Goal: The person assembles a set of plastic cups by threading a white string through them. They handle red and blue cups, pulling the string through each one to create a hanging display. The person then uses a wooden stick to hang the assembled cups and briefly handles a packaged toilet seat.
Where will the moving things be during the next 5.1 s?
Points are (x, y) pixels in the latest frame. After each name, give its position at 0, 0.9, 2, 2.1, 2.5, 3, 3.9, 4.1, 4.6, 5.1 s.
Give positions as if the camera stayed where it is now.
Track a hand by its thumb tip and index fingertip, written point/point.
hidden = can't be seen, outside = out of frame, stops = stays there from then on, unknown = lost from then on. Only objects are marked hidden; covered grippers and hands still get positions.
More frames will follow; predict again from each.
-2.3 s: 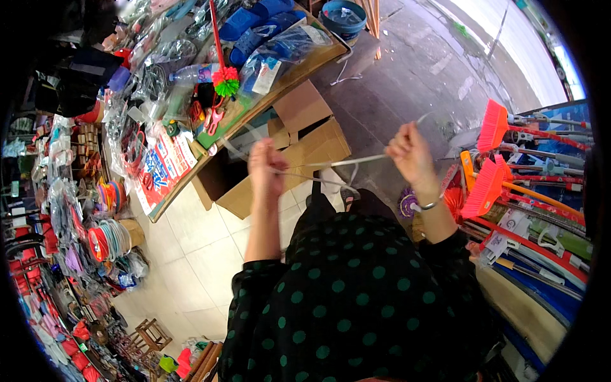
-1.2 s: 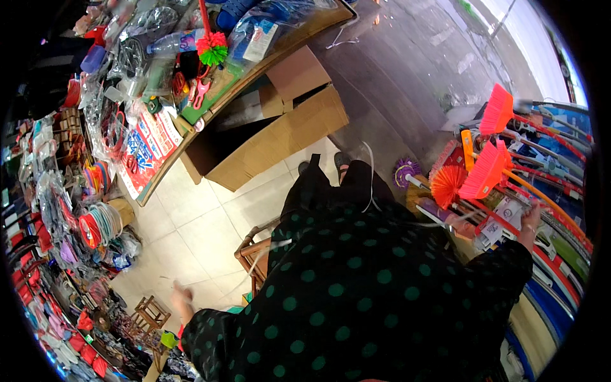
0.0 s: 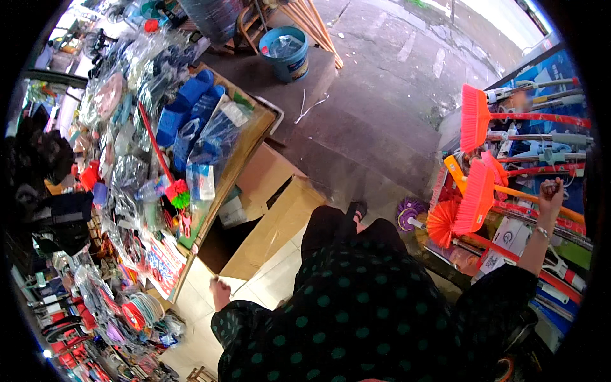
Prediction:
white string: hidden hidden (344, 105) (341, 112) (335, 226) (314, 328) (216, 338) (211, 345) (154, 355) (139, 344)
left hand: (227, 275)/(230, 277) outside (298, 80)/(306, 82) (264, 100)/(273, 101) (231, 299)/(232, 294) (262, 350)/(263, 343) (294, 350)/(296, 345) (287, 356)/(287, 350) (210, 367)/(208, 366) (137, 353)/(137, 351)
right hand: (556, 178)/(553, 186) (465, 162)/(459, 163) (379, 90)/(375, 101) (408, 91)/(404, 101) (429, 103)/(428, 111) (275, 273)/(279, 278) (165, 337)/(171, 342) (154, 338)/(160, 341) (149, 353)/(156, 354) (138, 340)/(142, 340)

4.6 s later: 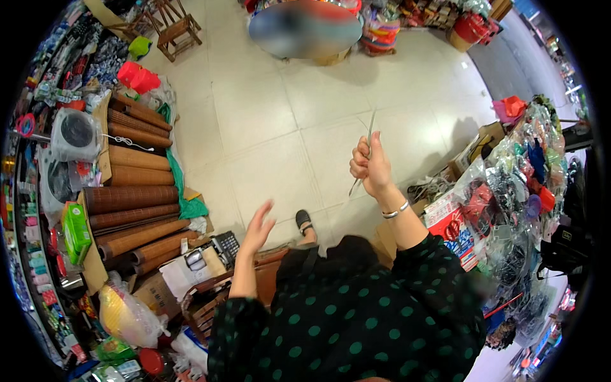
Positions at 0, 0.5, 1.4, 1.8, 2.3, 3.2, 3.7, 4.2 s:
white string: (368, 143) (371, 73) (420, 18) (487, 41) (521, 71) (534, 100) (543, 119) (543, 115)
left hand: (277, 222)/(273, 205) (345, 40)/(351, 46) outside (493, 47)/(492, 50) (522, 74)/(520, 77) (534, 99)/(530, 98) (539, 116)/(539, 117) (543, 113)/(545, 117)
right hand: (377, 132)/(370, 156) (382, 82)/(380, 95) (490, 85)/(490, 83) (501, 50)/(501, 44) (528, 76)/(529, 77) (533, 100)/(533, 103) (544, 119)/(543, 118) (542, 115)/(539, 113)

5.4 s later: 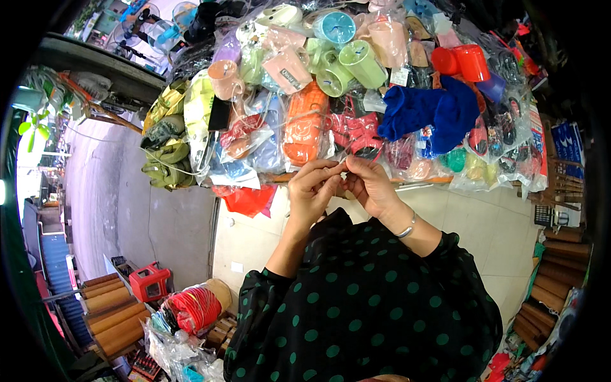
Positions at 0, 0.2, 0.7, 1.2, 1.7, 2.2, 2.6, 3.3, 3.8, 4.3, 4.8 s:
white string: (342, 164) (340, 180) (330, 178) (328, 175) (335, 153) (345, 143) (360, 182) (356, 221) (351, 209) (321, 185) (301, 168)
left hand: (336, 177)/(338, 167) (331, 178)/(332, 173) (326, 173)/(328, 168) (324, 166)/(321, 162) (333, 156)/(329, 146) (333, 160)/(324, 152) (341, 193)/(337, 183) (338, 227)/(329, 225) (342, 211)/(330, 208) (270, 189)/(257, 182) (174, 174)/(175, 174)
right hand: (352, 159)/(346, 166) (344, 167)/(339, 172) (334, 183)/(336, 176) (338, 168)/(330, 154) (342, 139)/(343, 140) (363, 120)/(362, 122) (343, 195)/(351, 194) (377, 217)/(389, 220) (368, 215)/(373, 203) (382, 189)/(390, 184) (440, 175)/(449, 173)

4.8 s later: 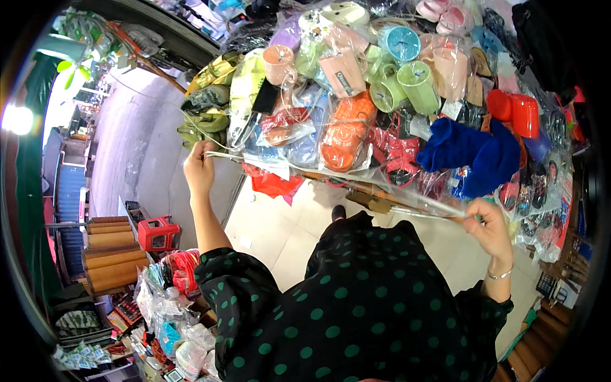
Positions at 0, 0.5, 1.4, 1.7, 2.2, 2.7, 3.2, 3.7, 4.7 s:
white string: (334, 178) (362, 249) (429, 141) (420, 153) (430, 140) (482, 118) (413, 142) (391, 104) (416, 130)
red plastic cup: (524, 116) (524, 116) (524, 116) (524, 116) (524, 116) (524, 116) (523, 116) (500, 140) (469, 158)
left hand: (208, 146)/(210, 147) (171, 166)/(172, 167) (392, 133)/(391, 118) (434, 173)/(431, 156) (453, 213)/(455, 207) (424, 210)/(427, 203) (428, 140)/(432, 141) (433, 108)/(427, 106) (447, 144)/(442, 140)
right hand: (462, 223)/(471, 224) (477, 282)/(485, 277) (462, 171)/(458, 171) (454, 179)/(450, 181) (473, 175)/(471, 174) (511, 150)/(514, 147) (533, 137)/(531, 137) (520, 157)/(513, 150) (489, 171)/(490, 165)

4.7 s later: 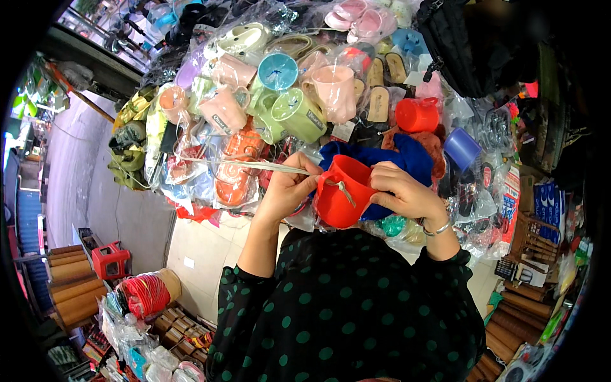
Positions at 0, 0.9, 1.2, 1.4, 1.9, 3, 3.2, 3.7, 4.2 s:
white string: (282, 169) (311, 174) (320, 164) (329, 152) (343, 144) (333, 189) (327, 161) (349, 166) (345, 151)
red plastic cup: (343, 192) (328, 193) (331, 198) (330, 212) (333, 203) (327, 199) (328, 203) (329, 198) (340, 213)
left hand: (319, 178)/(314, 174) (306, 167)/(315, 168) (323, 172)/(331, 164) (325, 187)/(331, 177) (324, 185)/(321, 178) (327, 187)/(327, 171) (327, 192)/(333, 182) (307, 206)/(304, 190) (331, 201)/(333, 194)
right hand: (372, 203)/(377, 194) (343, 178)/(341, 176) (338, 178)/(338, 173) (328, 190)/(324, 183) (334, 175)/(335, 171) (338, 185)/(337, 192) (334, 186)/(331, 191) (363, 161)/(370, 159) (353, 173)/(385, 181)

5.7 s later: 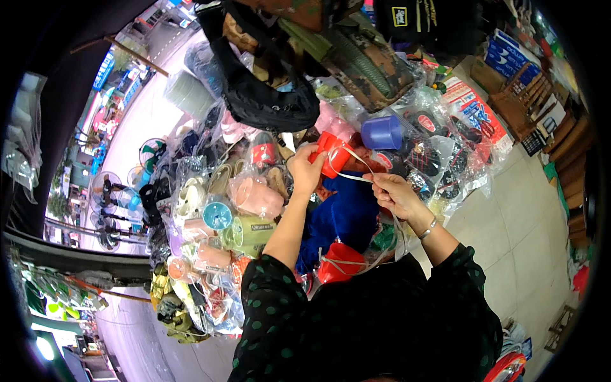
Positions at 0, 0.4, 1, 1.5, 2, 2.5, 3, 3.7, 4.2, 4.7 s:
white string: (370, 177) (363, 187) (346, 200) (331, 208) (363, 214) (446, 220) (379, 213) (311, 227) (296, 247) (322, 253)
red plastic cup: (340, 264) (340, 264) (340, 264) (340, 264) (342, 264) (367, 260) (343, 270) (332, 275) stops
red plastic cup: (331, 155) (321, 186) (325, 194) (326, 198) (344, 230) (414, 229) (398, 233) (380, 245) (383, 258) (383, 258)
blue plastic cup: (382, 133) (382, 133) (382, 133) (382, 133) (382, 133) (389, 130) (302, 197) (296, 239) (287, 228) (298, 233)
left hand: (323, 153)/(317, 148) (309, 179)/(305, 175) (311, 189)/(307, 182) (314, 196)/(312, 184) (340, 207)/(347, 199) (383, 150)/(390, 134) (268, 196)/(287, 182) (263, 243)/(283, 224) (281, 257)/(269, 238) (303, 252)/(291, 254)
right hand: (376, 177)/(366, 180) (366, 185)/(359, 178) (354, 208)/(360, 206) (339, 215)/(348, 213) (347, 219)/(339, 196) (469, 193)/(441, 204) (358, 186)/(368, 185) (314, 233)/(303, 212) (302, 252)/(302, 243) (321, 257)/(312, 245)

